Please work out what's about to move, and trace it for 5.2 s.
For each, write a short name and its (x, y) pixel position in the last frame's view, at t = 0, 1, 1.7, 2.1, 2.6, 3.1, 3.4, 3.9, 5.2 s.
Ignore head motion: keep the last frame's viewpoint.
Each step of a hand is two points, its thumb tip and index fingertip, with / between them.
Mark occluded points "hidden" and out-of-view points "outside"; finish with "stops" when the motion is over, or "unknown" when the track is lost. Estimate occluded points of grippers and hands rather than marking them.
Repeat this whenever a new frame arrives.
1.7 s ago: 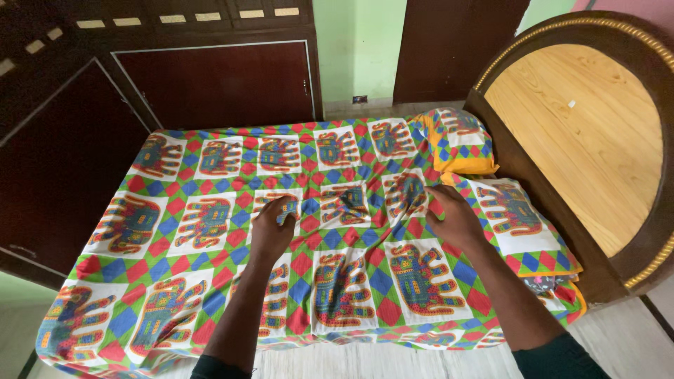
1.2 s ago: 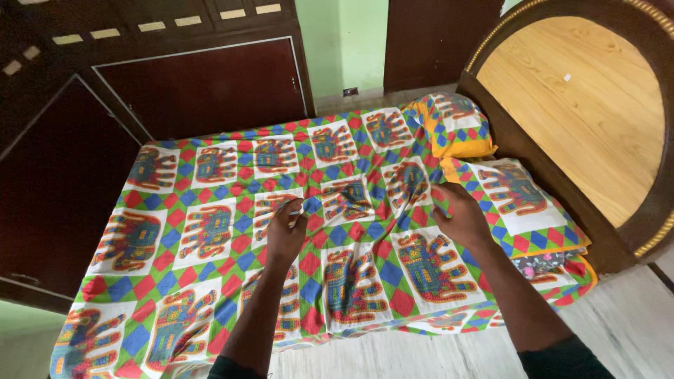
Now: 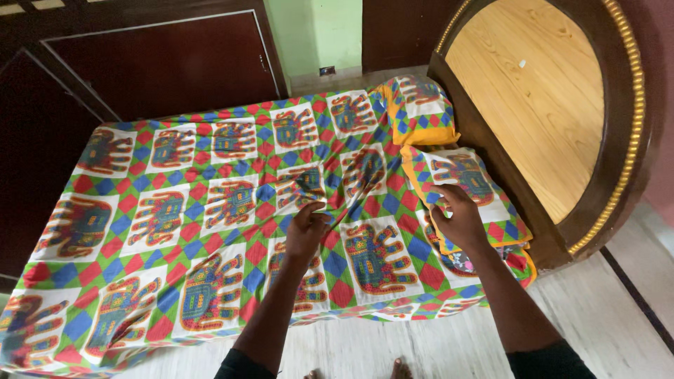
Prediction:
elephant-print pillowcase with yellow border: (468, 189) (468, 189) (468, 189) (468, 189) (468, 189) (468, 189) (468, 189) (468, 185) (453, 177)
dark floral pillow: (469, 259) (469, 259) (469, 259) (469, 259) (469, 259) (469, 259) (469, 259) (478, 248) (471, 235)
left hand: (321, 219)/(323, 206) (422, 204)/(425, 195) (442, 184)/(447, 178) (456, 181)/(454, 173) (462, 174)/(449, 172) (469, 177)/(455, 176) (459, 186)/(445, 182) (447, 190)/(428, 186) (436, 180)/(423, 181)
right hand: (432, 208)/(431, 186) (495, 197)/(494, 183) (502, 185)/(501, 174) (507, 177)/(506, 166) (518, 169)/(519, 160) (518, 172)/(517, 163) (505, 177)/(505, 169) (484, 169)/(489, 160) (472, 167)/(477, 164)

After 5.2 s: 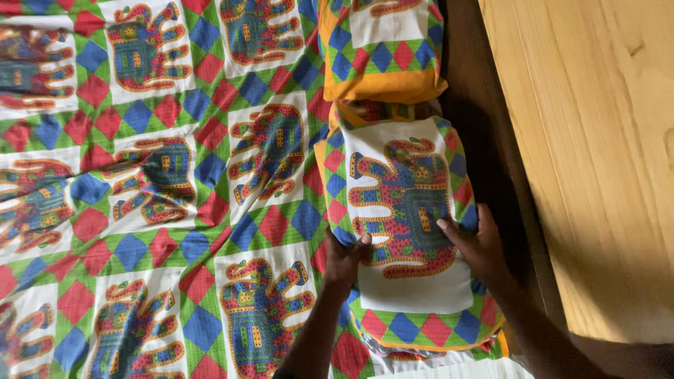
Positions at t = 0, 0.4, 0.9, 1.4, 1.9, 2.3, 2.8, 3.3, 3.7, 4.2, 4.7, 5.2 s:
elephant-print pillowcase with yellow border: (404, 223) (378, 228) (295, 236) (171, 237) (63, 233) (19, 205) (23, 171) (26, 173) (7, 177) outside outside outside
dark floral pillow: (416, 352) (386, 366) (311, 374) (198, 378) (83, 372) (37, 333) (38, 281) (39, 272) (16, 273) (27, 296) (8, 306) outside
left hand: (368, 237)/(346, 223) (337, 241)/(315, 218) (250, 247)/(240, 229) (130, 250)/(129, 239) (27, 249)/(41, 233) (2, 222)/(14, 219) (11, 189)/(21, 187) (12, 205)/(5, 196) (35, 258)/(40, 252) (70, 291)/(79, 285) (43, 290)/(52, 281) (8, 295)/(21, 288)
right hand: (443, 223)/(456, 210) (424, 227)/(436, 214) (344, 220)/(365, 216) (241, 215)/(255, 217) (152, 211)/(169, 215) (105, 187)/(121, 188) (103, 154)/(116, 154) (118, 156)/(122, 151) (32, 207)/(16, 206) outside outside outside

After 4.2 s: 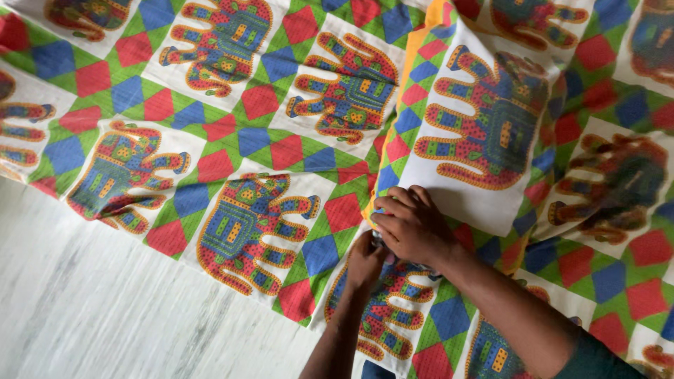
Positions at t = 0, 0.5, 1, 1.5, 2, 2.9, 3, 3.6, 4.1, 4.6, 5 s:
elephant-print pillowcase with yellow border: (474, 137) (461, 141) (456, 145) (465, 133) (472, 123) (497, 143) (506, 145) (507, 142) (496, 130) (494, 126) (495, 120)
dark floral pillow: (411, 265) (397, 269) (409, 275) (420, 255) (428, 243) (454, 260) (454, 260) (422, 246) (427, 245) (455, 248) (447, 237)
left hand: (385, 246)/(385, 239) (381, 239)/(372, 223) (382, 244)/(380, 234) (396, 254)/(384, 235) (396, 266)/(389, 247) (426, 252)/(418, 230) (441, 258)/(439, 235) (534, 278)/(547, 259) (539, 272)/(557, 251) (544, 246)/(550, 242) (562, 204)/(566, 198)
right hand: (378, 227)/(373, 217) (370, 227)/(368, 223) (372, 211)/(371, 210) (388, 168)/(392, 168) (395, 155)/(401, 154) (470, 217)/(470, 204) (480, 222)/(480, 208) (527, 280)/(537, 276) (505, 278)/(514, 282) (498, 298)/(511, 290) (474, 306)/(481, 294)

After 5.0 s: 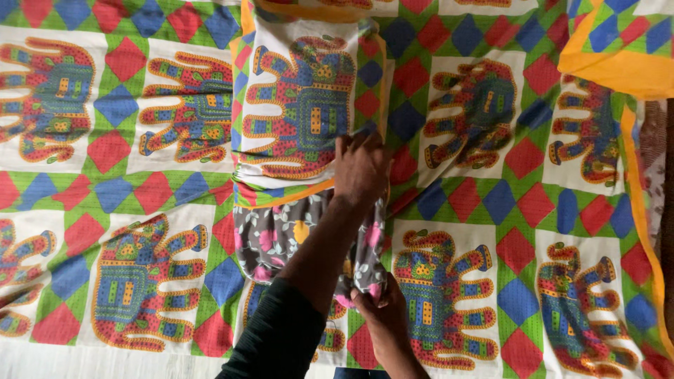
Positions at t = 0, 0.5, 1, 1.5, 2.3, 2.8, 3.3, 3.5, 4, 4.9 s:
elephant-print pillowcase with yellow border: (307, 103) (306, 104) (301, 112) (301, 112) (286, 111) (291, 108) (284, 90) (280, 85) (276, 100) (272, 107)
dark floral pillow: (303, 237) (310, 234) (314, 232) (311, 242) (303, 245) (292, 246) (296, 222) (297, 211) (308, 222) (297, 223)
left hand: (390, 161)/(391, 153) (371, 159)/(373, 154) (292, 194)/(288, 185) (248, 216)/(231, 216) (267, 223)/(253, 206) (268, 220)/(250, 215) (287, 223)/(254, 193) (299, 238)/(264, 203) (285, 241)/(257, 220) (278, 197)/(266, 178)
right hand: (353, 293)/(363, 275) (360, 280)/(377, 272) (382, 229)/(377, 224) (324, 201)/(311, 195) (212, 192)/(210, 187) (238, 179)/(234, 176) (234, 124)/(232, 128) (230, 118)/(231, 116) (246, 138)/(232, 135) (368, 168)/(371, 146)

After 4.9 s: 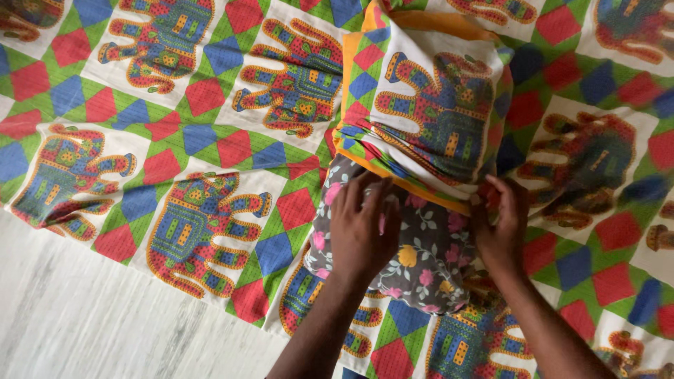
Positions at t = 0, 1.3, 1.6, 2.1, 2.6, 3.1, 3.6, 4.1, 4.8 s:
elephant-print pillowcase with yellow border: (427, 111) (451, 99) (448, 96) (445, 100) (462, 104) (460, 115) (446, 105) (434, 102) (440, 96)
dark floral pillow: (405, 234) (405, 214) (415, 212) (418, 230) (406, 233) (433, 244) (397, 242) (407, 240) (411, 242)
left hand: (393, 201)/(390, 178) (503, 190)/(508, 179) (498, 175)/(500, 160) (508, 154)/(511, 145) (496, 217)/(510, 197) (420, 194)/(410, 166) (357, 182)/(337, 191) (391, 188)/(372, 172) (403, 209)/(389, 180)
right hand: (478, 197)/(490, 176) (460, 228)/(497, 224) (454, 229)/(496, 221) (454, 241)/(476, 242) (491, 239)/(501, 236) (484, 189)/(486, 181) (397, 164)/(392, 150) (349, 151)/(346, 143) (361, 114)/(364, 115)

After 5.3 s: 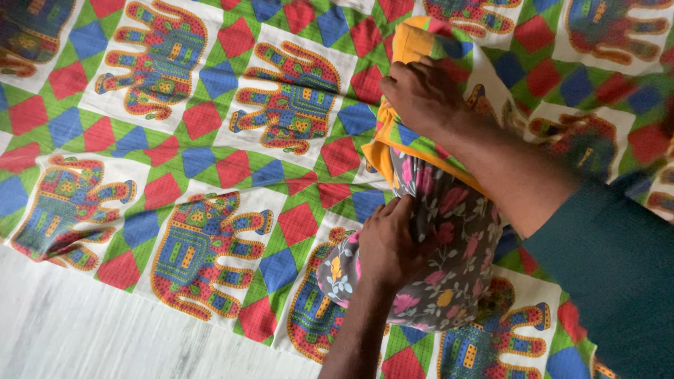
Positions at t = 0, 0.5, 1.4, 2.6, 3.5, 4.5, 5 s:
elephant-print pillowcase with yellow border: (458, 100) (451, 126) (440, 136) (455, 130) (457, 122) (453, 112) (476, 120)
dark floral pillow: (434, 237) (420, 252) (411, 250) (398, 240) (436, 248) (449, 249) (425, 247)
left hand: (439, 236)/(413, 215) (401, 243)/(377, 228) (363, 225)/(334, 205) (511, 208)/(520, 198) (510, 188)/(510, 180) (520, 157)/(518, 155) (526, 201)/(537, 196)
right hand: (393, 93)/(391, 86) (386, 110)/(392, 110) (433, 194)/(438, 168) (476, 235)/(483, 223) (492, 227)/(499, 219) (497, 230)/(501, 235) (497, 237)/(497, 245)

